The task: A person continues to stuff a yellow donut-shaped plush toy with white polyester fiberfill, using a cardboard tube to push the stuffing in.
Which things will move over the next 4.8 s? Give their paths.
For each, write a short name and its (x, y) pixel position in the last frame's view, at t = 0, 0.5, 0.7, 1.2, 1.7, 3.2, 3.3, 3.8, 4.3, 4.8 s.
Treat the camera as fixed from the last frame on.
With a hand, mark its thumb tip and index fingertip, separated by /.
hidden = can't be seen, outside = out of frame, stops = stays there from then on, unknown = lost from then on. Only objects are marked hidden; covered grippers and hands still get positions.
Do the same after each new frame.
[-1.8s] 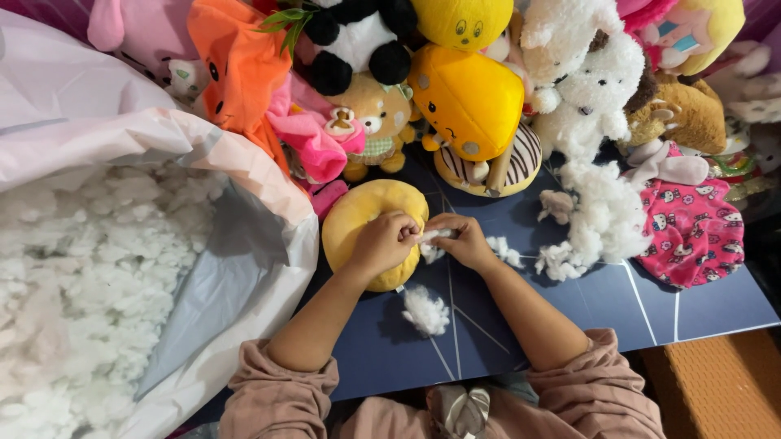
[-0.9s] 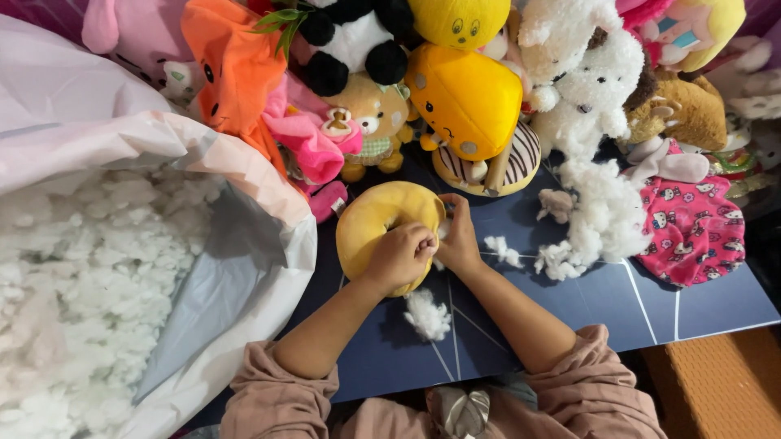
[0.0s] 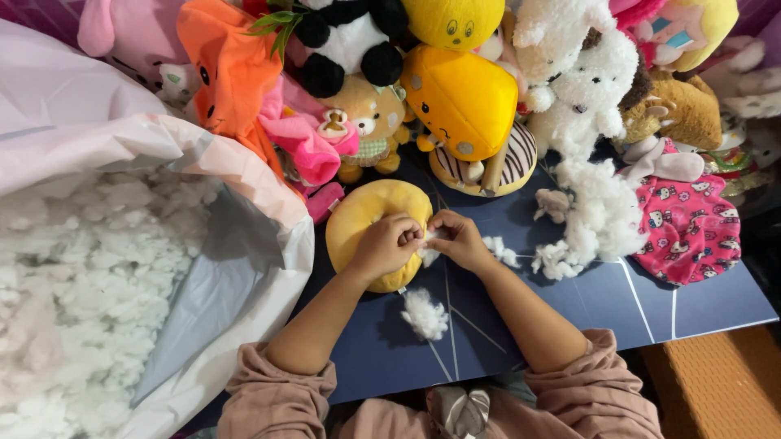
white fiberfill wad: (428, 246) (428, 240) (429, 239) (436, 261) (437, 263) (425, 259) (425, 259) (424, 260) (425, 254) (435, 250)
left hand: (420, 245)/(418, 242) (416, 236)/(414, 234) (416, 238)/(414, 236) (425, 259)/(423, 257) (441, 274)/(431, 250) (410, 260)/(418, 218) (410, 259)/(419, 218) (409, 262)/(419, 219) (415, 264)/(426, 219) (420, 264)/(423, 213)
right hand: (420, 246)/(428, 233) (428, 243)/(419, 230) (428, 243)/(426, 224) (431, 247)/(432, 192) (422, 228)/(437, 194) (420, 243)/(418, 188) (423, 243)/(418, 189) (416, 239)/(422, 192) (427, 235)/(431, 193) (432, 270)/(430, 190)

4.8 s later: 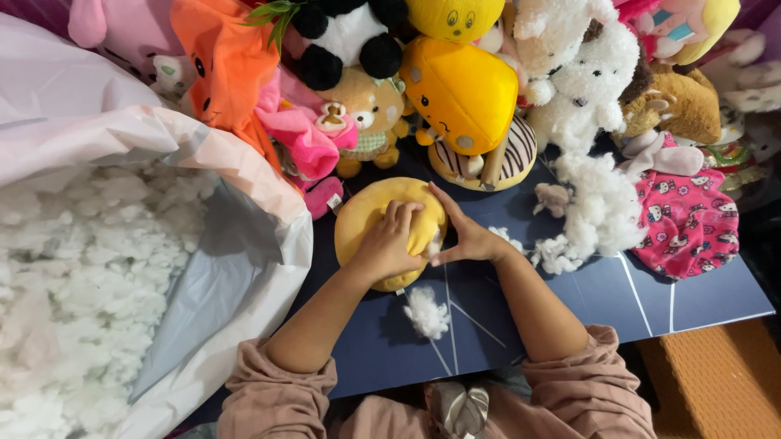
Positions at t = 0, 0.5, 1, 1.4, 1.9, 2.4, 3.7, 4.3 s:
left hand: (419, 259)/(422, 207) (415, 261)/(423, 212) (427, 246)/(420, 208) (423, 238)/(422, 209) (410, 227)/(421, 208) (419, 232)/(412, 231) (427, 236)/(418, 223) (425, 236)/(419, 218)
right hand: (431, 264)/(429, 184) (424, 240)/(430, 173) (440, 241)/(431, 175) (433, 238)/(429, 180) (428, 237)/(428, 180) (444, 242)/(426, 182) (444, 234)/(438, 182) (444, 223)/(432, 179)

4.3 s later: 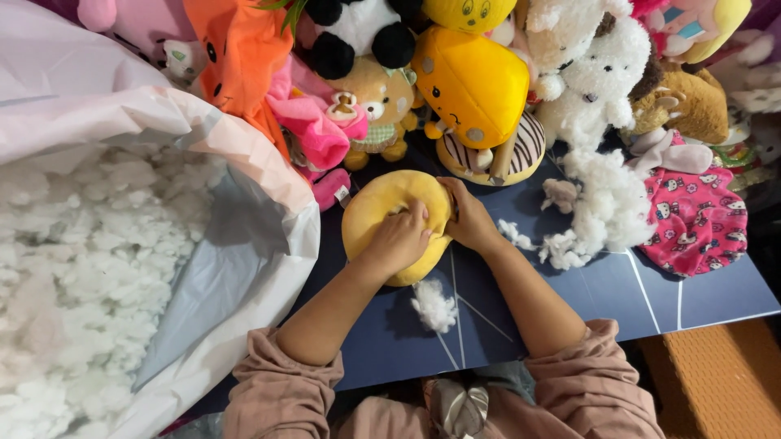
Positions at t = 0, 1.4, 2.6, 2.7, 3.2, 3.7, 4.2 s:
yellow donut plush: (397, 227) (384, 213) stops
small white fiberfill tuft: (515, 235) (515, 235) (449, 194) (443, 200) (437, 201) hidden hidden
left hand: (429, 232)/(423, 215) (409, 199)/(409, 198) (419, 195)/(413, 200) stops
right hand: (448, 220)/(437, 176) (421, 240)/(425, 208) (441, 209)/(456, 202) (439, 213)/(447, 208) (434, 207)/(440, 195) (438, 201)/(443, 199) (437, 207)/(437, 200)

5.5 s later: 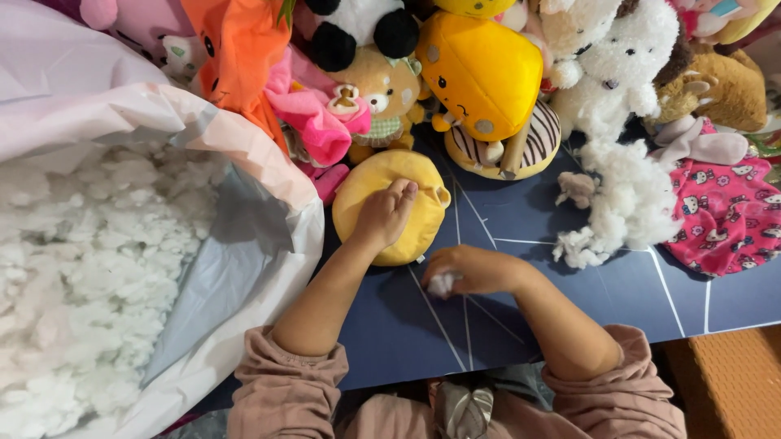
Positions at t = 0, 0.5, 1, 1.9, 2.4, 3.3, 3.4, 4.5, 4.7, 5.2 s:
round white fiberfill clump: (442, 284) (463, 208) (451, 206) (444, 215) (448, 225) hidden hidden (454, 219) (455, 209) hidden
left hand: (414, 183)/(412, 191) (424, 188)/(419, 199) (424, 189)/(421, 197) (427, 192)/(421, 203) (424, 191)/(421, 201) (429, 194)/(420, 199) (430, 197)/(420, 199) (423, 188)/(422, 198) stops
right hand: (446, 294)/(424, 286) (447, 214)/(450, 201) (446, 207)/(446, 196) (439, 220)/(448, 204) (438, 217)/(438, 211) (425, 246)/(426, 220) (423, 251)/(425, 218) (445, 243)/(450, 214) (449, 213)/(452, 201) (421, 258)/(432, 203)

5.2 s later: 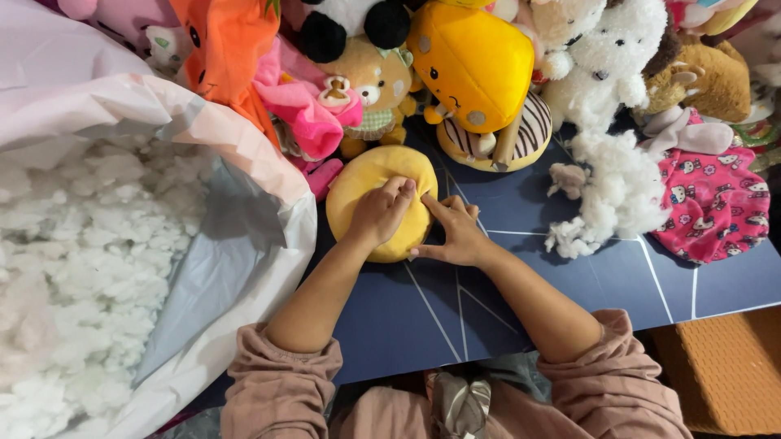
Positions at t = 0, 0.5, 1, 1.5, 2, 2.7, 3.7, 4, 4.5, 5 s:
pinkish fiberfill clump: (567, 179) (567, 179) (567, 179) (567, 179) (518, 188) (457, 199) (456, 196) (450, 215) (443, 203) (437, 201)
right hand: (413, 254)/(423, 198) (414, 258)/(422, 243) (427, 246)/(428, 231) (488, 174)/(499, 177) (550, 186)/(547, 177) (459, 197)/(461, 188) (459, 194)/(464, 188) (446, 217)/(447, 209) (432, 204)/(441, 193) (435, 203)/(442, 198)

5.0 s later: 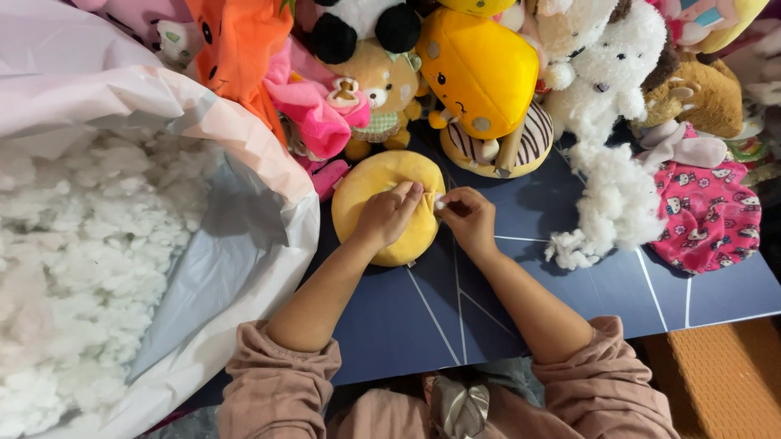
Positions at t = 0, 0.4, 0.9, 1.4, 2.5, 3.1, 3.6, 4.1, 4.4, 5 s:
wispy white fiberfill tuft: hidden hidden hidden hidden hidden hidden hidden (571, 156) (485, 199) (447, 211)
right hand: (435, 207)/(443, 202) (417, 229)/(418, 198) (413, 256)/(407, 224) (412, 258)/(417, 240) (420, 258)/(432, 250) (441, 228)/(444, 211) (605, 160)/(631, 132) (573, 162)/(600, 147) (488, 202)/(491, 187) (434, 231)/(444, 200)

